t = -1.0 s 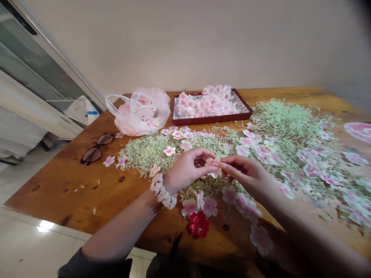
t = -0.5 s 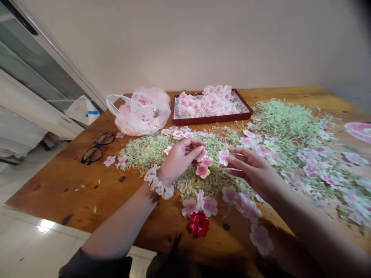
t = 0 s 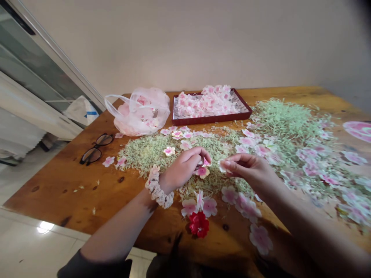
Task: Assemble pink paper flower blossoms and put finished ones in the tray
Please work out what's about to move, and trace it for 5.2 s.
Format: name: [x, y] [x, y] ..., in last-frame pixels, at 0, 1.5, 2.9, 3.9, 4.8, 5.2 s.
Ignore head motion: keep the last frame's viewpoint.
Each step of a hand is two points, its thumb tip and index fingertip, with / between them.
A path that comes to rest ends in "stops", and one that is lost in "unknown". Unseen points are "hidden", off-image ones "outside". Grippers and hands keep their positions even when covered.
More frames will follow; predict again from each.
pink paper blossom: [223, 165] [234, 160] [224, 168] [218, 160] [215, 161] [214, 159]
left hand: [202, 158]/[209, 163] [204, 162]/[211, 163] [218, 160]/[218, 166] [218, 163]/[214, 156] [215, 161]/[212, 152] [214, 160]/[211, 151]
right hand: [223, 164]/[225, 165] [233, 158]/[234, 161] [225, 164]/[229, 167] [225, 163]/[226, 152] [219, 175]/[219, 178] [225, 163]/[227, 169]

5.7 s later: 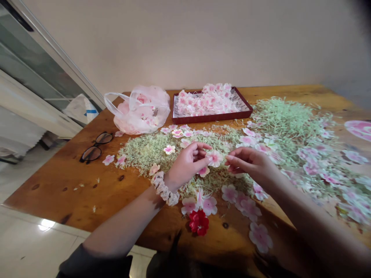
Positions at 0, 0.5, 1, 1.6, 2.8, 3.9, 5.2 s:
pink paper blossom: [214, 158] [216, 158] [216, 157] [215, 160] [223, 163] [236, 157] [224, 181]
pink blossom sprig: [200, 198] [200, 198] [200, 198] [200, 198] [200, 198] hidden [213, 159]
left hand: [214, 158]/[212, 149] [216, 158]/[214, 157] [215, 158]/[212, 157] [216, 159]/[215, 158] [220, 164]/[223, 163] [219, 189]/[214, 187] [211, 150]/[208, 155]
right hand: [227, 157]/[229, 159] [232, 154]/[225, 152] [235, 154]/[235, 154] [233, 157]/[233, 151] [221, 166]/[224, 150] [232, 161]/[234, 158] [228, 182]/[224, 183]

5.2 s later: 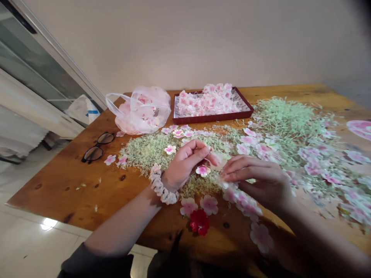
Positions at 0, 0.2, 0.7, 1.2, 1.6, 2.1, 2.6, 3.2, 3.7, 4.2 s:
pink paper blossom: [225, 181] [228, 182] [228, 194] [228, 192] [227, 191] [228, 183] [222, 170] [222, 195] stops
pink blossom sprig: [213, 159] [212, 174] [222, 184] [221, 184] [221, 184] [221, 183] [218, 171] [211, 209] stops
pink paper blossom: [191, 158] [191, 158] [191, 158] [191, 158] [191, 158] [191, 158] hidden hidden [191, 160] [211, 160]
left hand: [212, 150]/[208, 155] [217, 155]/[213, 164] [230, 175]/[220, 187] [228, 175]/[220, 185] [230, 175]/[222, 185] [231, 175]/[221, 184] [221, 161]/[215, 172] [218, 170]/[207, 175] [196, 165]/[193, 157] [215, 160]/[211, 162]
right hand: [229, 182]/[224, 183] [233, 181]/[233, 184] [232, 191]/[235, 196] [230, 185]/[228, 191] [228, 185]/[228, 191] [227, 186]/[238, 183] [233, 176]/[240, 167] [243, 148]/[241, 150] [234, 156]/[233, 157] [226, 162]/[223, 163]

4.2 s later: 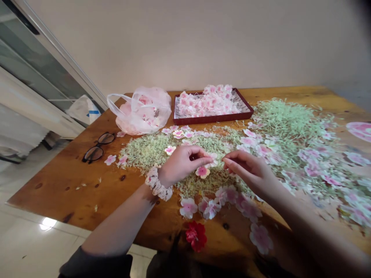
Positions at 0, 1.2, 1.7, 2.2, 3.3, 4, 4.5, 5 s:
pink paper blossom: [211, 161] [230, 148] [218, 165] [217, 168] [215, 162] [215, 163] [216, 164] [220, 166]
left hand: [215, 160]/[211, 163] [214, 155]/[217, 144] [217, 163]/[211, 162] [220, 162]/[216, 159] [215, 161]/[212, 153] [215, 162]/[212, 154] [219, 164]/[219, 159] [219, 165]/[219, 162]
right hand: [225, 162]/[223, 164] [234, 154]/[238, 152] [224, 167]/[224, 168] [220, 166]/[225, 169] [225, 170]/[225, 169] [231, 162]/[230, 155] [225, 166]/[228, 158] [226, 169]/[225, 170]

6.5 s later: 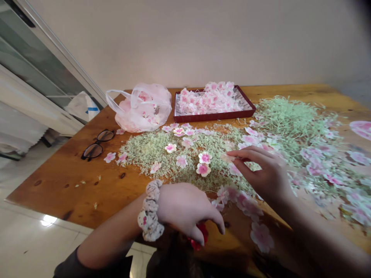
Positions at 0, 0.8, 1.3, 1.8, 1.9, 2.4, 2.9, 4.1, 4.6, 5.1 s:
red artificial flower: [199, 235] [179, 165] stops
pink paper blossom: [223, 195] [223, 195] [227, 177] [222, 169] [222, 176] [211, 183] [214, 185] [216, 190] [218, 192] [222, 194]
pink blossom sprig: [217, 205] [217, 205] [223, 192] [223, 171] [221, 178] [208, 185] [211, 187] [214, 191] [214, 193] [214, 196]
pink paper blossom: [227, 157] [227, 157] [241, 153] [235, 163] [236, 169] [230, 182] [231, 186] [228, 184] [230, 185] [231, 185]
left hand: [204, 241]/[220, 234] [204, 201]/[206, 192] [218, 170]/[218, 172] [220, 160]/[220, 161] [222, 162]/[223, 163] [228, 165]/[220, 175] [229, 171]/[221, 179] [226, 174]/[220, 180] [230, 172]/[220, 181] [234, 172]/[223, 183]
right hand: [235, 158]/[228, 156] [234, 158]/[227, 156] [242, 152]/[242, 149] [233, 165]/[231, 162] [235, 168]/[233, 166] [235, 177]/[233, 180] [234, 181]/[232, 184] [233, 183]/[229, 181] [232, 184]/[232, 182] [233, 182]/[233, 182]

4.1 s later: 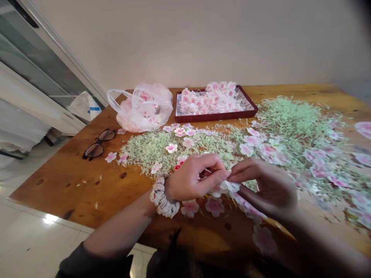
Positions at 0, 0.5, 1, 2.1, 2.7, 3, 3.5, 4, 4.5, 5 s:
pink paper blossom: [218, 192] [220, 194] [224, 196] [220, 195] [220, 206] [220, 209] [222, 211] [228, 207] [235, 183] [227, 168]
pink blossom sprig: [216, 193] [217, 196] [215, 198] [213, 200] [215, 208] [216, 211] [216, 211] [218, 209] [221, 194] [226, 169]
pink paper blossom: [230, 186] [232, 186] [233, 187] [243, 205] [237, 214] [238, 214] [237, 210] [237, 193] [236, 159] [230, 154]
left hand: [228, 175]/[222, 181] [232, 173]/[222, 182] [236, 173]/[225, 184] [228, 177]/[222, 186] [236, 190]/[227, 197] [238, 191]/[228, 200] [242, 192]/[230, 201] [240, 185]/[229, 195] [235, 168]/[231, 172] [227, 164]/[228, 160]
right hand: [235, 185]/[231, 183] [234, 185]/[234, 183] [235, 184]/[235, 184] [244, 199]/[244, 197] [250, 221]/[236, 204] [247, 212]/[235, 206] [240, 201]/[238, 204] [237, 195]/[250, 190] [251, 150]/[244, 145] [239, 154]/[238, 154]

